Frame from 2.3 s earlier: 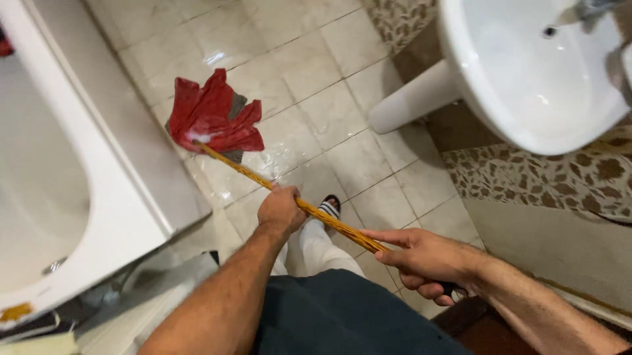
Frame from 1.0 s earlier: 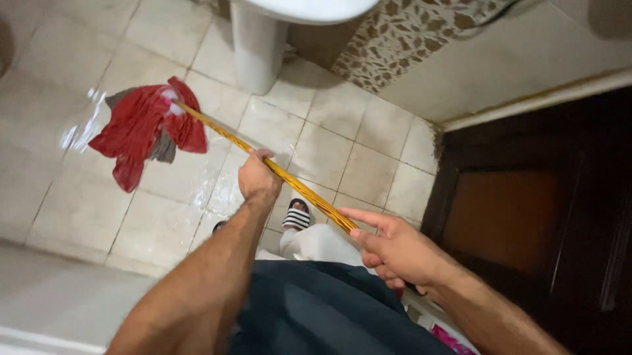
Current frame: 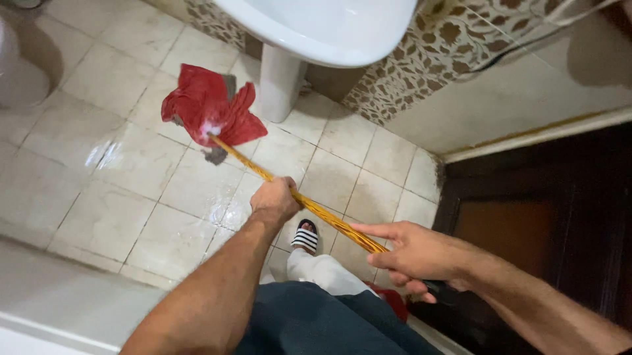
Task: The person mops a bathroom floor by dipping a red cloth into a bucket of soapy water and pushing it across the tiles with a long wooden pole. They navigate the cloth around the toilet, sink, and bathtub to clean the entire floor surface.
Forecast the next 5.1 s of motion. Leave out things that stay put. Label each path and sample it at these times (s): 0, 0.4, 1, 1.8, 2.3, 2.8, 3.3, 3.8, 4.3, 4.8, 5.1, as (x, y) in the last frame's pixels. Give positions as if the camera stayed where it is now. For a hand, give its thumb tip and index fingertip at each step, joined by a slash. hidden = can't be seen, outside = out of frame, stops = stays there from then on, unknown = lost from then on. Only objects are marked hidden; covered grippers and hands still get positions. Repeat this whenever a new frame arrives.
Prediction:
mop with wooden pole and red cloth: (242, 159) (179, 220) (188, 296) (354, 187) (357, 186) (302, 250) (262, 312) (330, 264) (420, 181) (463, 151) (449, 165)
left hand: (301, 205)/(293, 192) (273, 251)/(258, 232) (281, 282)/(263, 276) (379, 224)/(372, 212) (399, 218)/(384, 205) (386, 257)/(358, 249) (352, 292)/(325, 287) (390, 255)/(369, 252) (449, 200)/(442, 200) (472, 184)/(467, 183) (484, 195)/(470, 189)
right hand: (371, 257)/(355, 227) (364, 283)/(341, 255) (362, 272)/(342, 267) (498, 267)/(472, 253) (515, 277)/(479, 243) (511, 280)/(462, 252) (453, 290)/(417, 270) (500, 241)/(468, 237) (600, 223)/(568, 216) (620, 244)/(587, 212) outside/(589, 198)

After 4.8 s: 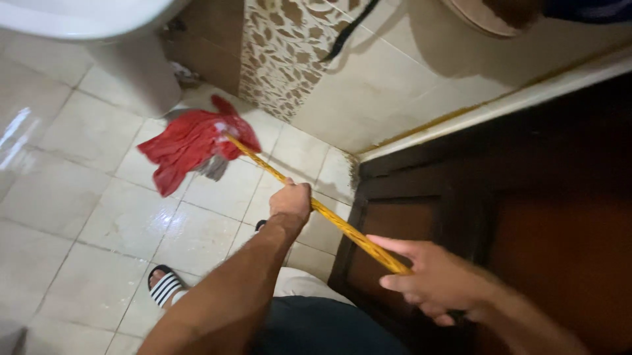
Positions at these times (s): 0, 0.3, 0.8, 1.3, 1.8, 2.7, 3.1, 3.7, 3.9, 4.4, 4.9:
mop with wooden pole and red cloth: (259, 161) (229, 179) (144, 237) (25, 327) outside outside outside outside outside outside outside
left hand: (304, 198)/(302, 195) (306, 211)/(294, 204) (246, 225)/(231, 219) (155, 257)/(144, 257) (33, 278)/(26, 281) outside outside outside outside outside outside
right hand: (381, 284)/(374, 238) (409, 263)/(377, 221) (335, 239)/(289, 214) (200, 240)/(162, 236) outside outside outside outside outside outside outside

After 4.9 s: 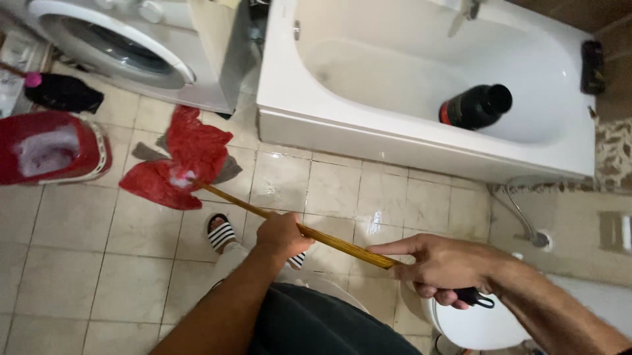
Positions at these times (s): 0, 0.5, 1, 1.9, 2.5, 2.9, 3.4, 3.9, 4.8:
mop with wooden pole and red cloth: (232, 199) (152, 214) (25, 231) (109, 262) outside outside outside outside outside
left hand: (315, 239)/(296, 229) (249, 235)/(231, 232) (148, 231)/(134, 224) (227, 267)/(199, 255) (107, 242)/(80, 236) (51, 249)/(19, 240) (133, 280)/(117, 277) (114, 292)/(103, 289) (95, 290)/(68, 280)
right hand: (397, 275)/(374, 250) (303, 255)/(289, 236) (154, 246)/(157, 234) (274, 283)/(261, 264) (63, 270)/(81, 252) outside/(11, 260) (150, 308)/(150, 285) (99, 317)/(109, 294) (35, 324)/(61, 300)

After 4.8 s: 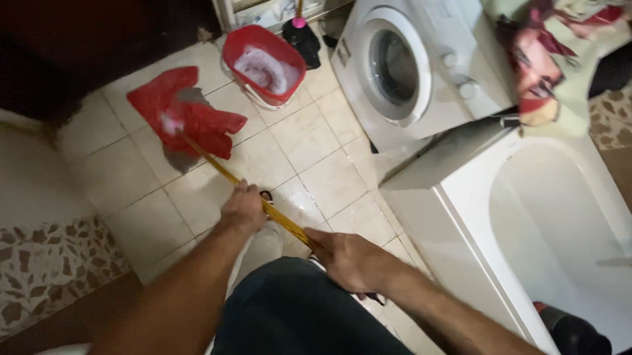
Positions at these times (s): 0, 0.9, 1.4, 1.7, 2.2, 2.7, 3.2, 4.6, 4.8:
mop with wooden pole and red cloth: (211, 161) (156, 160) (124, 143) (175, 182) (209, 223) (122, 177) (63, 138) (320, 219) (297, 218)
left hand: (264, 212)/(253, 187) (236, 190)/(208, 170) (200, 181)/(176, 157) (257, 213)/(226, 194) (286, 256)/(261, 232) (216, 201)/(184, 184) (151, 175)/(123, 153) (385, 271)/(372, 248) (363, 260)/(354, 241)
right hand: (312, 246)/(309, 231) (263, 214)/(262, 201) (209, 198)/(213, 186) (290, 249)/(287, 234) (341, 290)/(332, 275) (232, 214)/(229, 204) (151, 162)/(154, 162) (476, 333)/(454, 311) (451, 320)/(430, 296)

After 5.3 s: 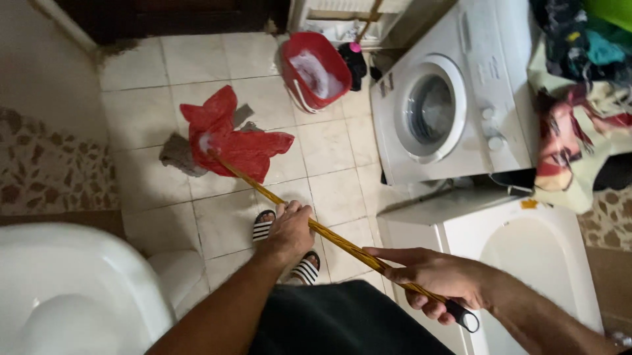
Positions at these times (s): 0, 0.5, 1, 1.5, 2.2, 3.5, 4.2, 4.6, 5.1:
mop with wooden pole and red cloth: (247, 179) (216, 200) (320, 243) (404, 271) (310, 281) (385, 336) outside (339, 351) (257, 345)
left hand: (311, 231)/(309, 218) (280, 243)/(270, 224) (346, 292)/(333, 255) (408, 329)/(392, 295) (358, 329)/(338, 302) outside/(385, 347) outside outside outside/(298, 346)
right hand: (386, 274)/(367, 254) (350, 270)/(328, 254) outside/(419, 354) outside outside outside outside outside outside

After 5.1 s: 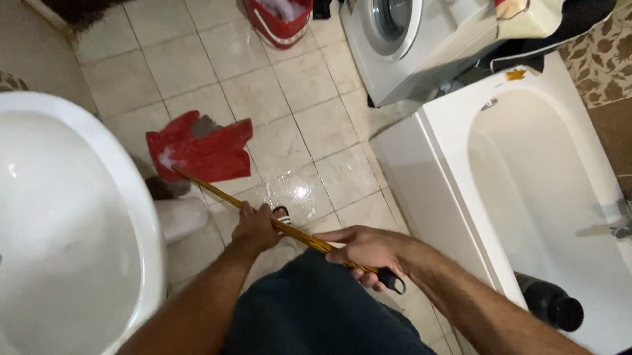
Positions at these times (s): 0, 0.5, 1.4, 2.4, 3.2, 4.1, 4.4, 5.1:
mop with wooden pole and red cloth: (212, 189) (290, 204) (458, 255) (281, 276) (406, 285) (478, 295) (426, 311) outside
left hand: (286, 229)/(270, 216) (340, 234)/(323, 221) (466, 302)/(444, 276) (344, 296)/(319, 283) (436, 309)/(425, 298) (507, 332)/(488, 309) (488, 331)/(453, 316) outside/(357, 351)
right hand: (330, 261)/(317, 240) (411, 295)/(393, 272) outside outside/(381, 345) outside outside outside outside

